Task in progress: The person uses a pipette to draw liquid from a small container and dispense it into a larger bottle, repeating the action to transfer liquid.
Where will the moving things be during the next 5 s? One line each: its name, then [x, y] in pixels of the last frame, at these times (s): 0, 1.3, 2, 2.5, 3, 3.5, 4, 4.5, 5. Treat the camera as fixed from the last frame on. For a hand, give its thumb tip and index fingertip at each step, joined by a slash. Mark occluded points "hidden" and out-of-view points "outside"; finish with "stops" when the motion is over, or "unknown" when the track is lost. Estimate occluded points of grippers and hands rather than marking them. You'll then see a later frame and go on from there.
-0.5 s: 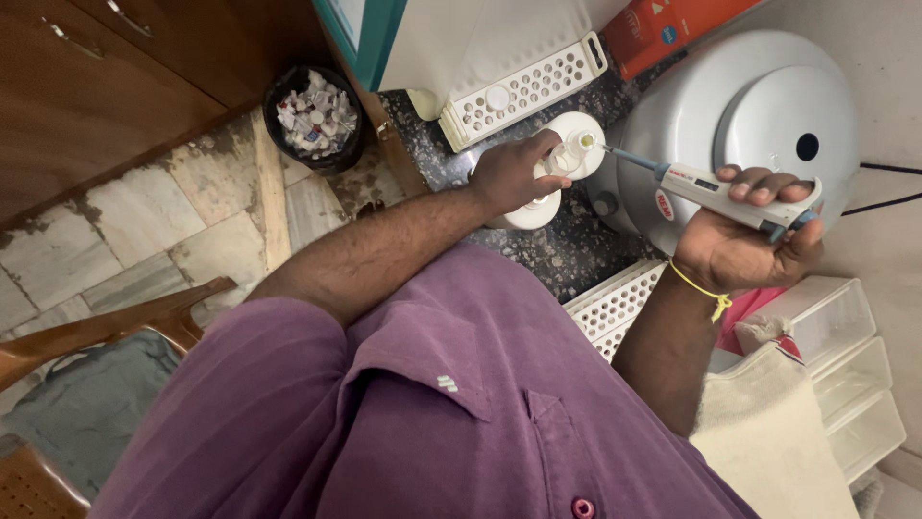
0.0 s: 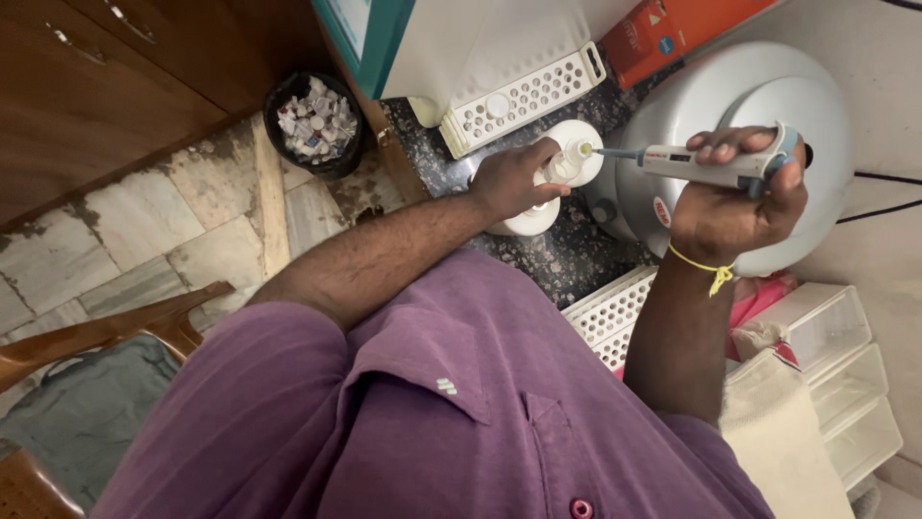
white and blue micropipette: [694, 164] [674, 141] [679, 144] [700, 157] [737, 186] [738, 228] [716, 217] [703, 216] [696, 216]
right hand: [802, 173]/[755, 157] [768, 129]/[725, 115] [802, 133]/[726, 127] [827, 177]/[759, 145] [890, 226]/[813, 185] [914, 303]/[834, 244] [858, 284]/[792, 232] [834, 270]/[779, 229] [817, 256]/[773, 229]

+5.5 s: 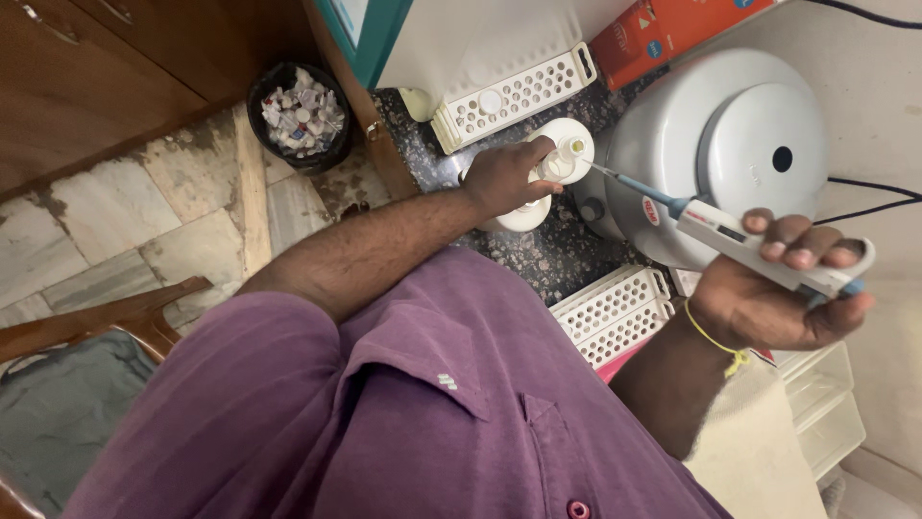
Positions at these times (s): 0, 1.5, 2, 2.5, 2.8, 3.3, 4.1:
white and blue micropipette: [732, 242] [696, 256] [695, 253] [692, 253] [724, 267] [734, 230] [686, 177]
left hand: [559, 192]/[548, 150] [556, 185]/[567, 155] [551, 190]/[564, 156] [553, 188]/[564, 156] [551, 189]/[554, 156] [548, 198]/[549, 161] [550, 205]/[546, 162]
right hand: [864, 298]/[825, 267] [805, 302]/[764, 274] [817, 309]/[764, 269] [808, 306]/[761, 272] [873, 354]/[811, 293] [878, 308]/[817, 253] [804, 199]/[752, 176]

